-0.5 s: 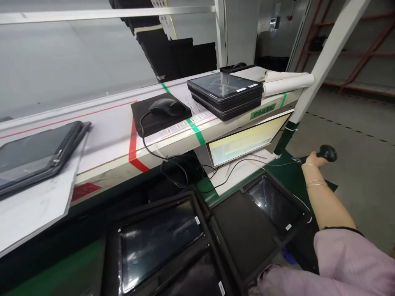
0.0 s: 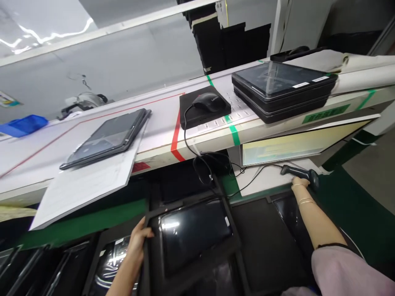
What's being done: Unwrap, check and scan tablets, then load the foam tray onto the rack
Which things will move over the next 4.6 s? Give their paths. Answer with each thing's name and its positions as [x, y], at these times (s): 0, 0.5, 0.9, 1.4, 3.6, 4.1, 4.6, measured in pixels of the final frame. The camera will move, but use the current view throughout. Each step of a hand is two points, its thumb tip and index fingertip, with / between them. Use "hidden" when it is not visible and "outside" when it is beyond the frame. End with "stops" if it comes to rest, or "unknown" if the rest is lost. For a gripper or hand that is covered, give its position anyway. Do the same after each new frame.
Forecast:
black handheld barcode scanner: [357, 182] [306, 176] stops
black foam tray with two tablets: [197, 257] [199, 190] [198, 190] [196, 190] outside stops
black foam tray with one tablet: [278, 238] [278, 238] [278, 238] [278, 238] [291, 239] [317, 238] [293, 272]
left hand: [152, 233]/[155, 215] [184, 184]/[182, 183] [199, 241]/[198, 235] [185, 222]/[190, 226] outside/[236, 289] [260, 270]/[257, 272] outside

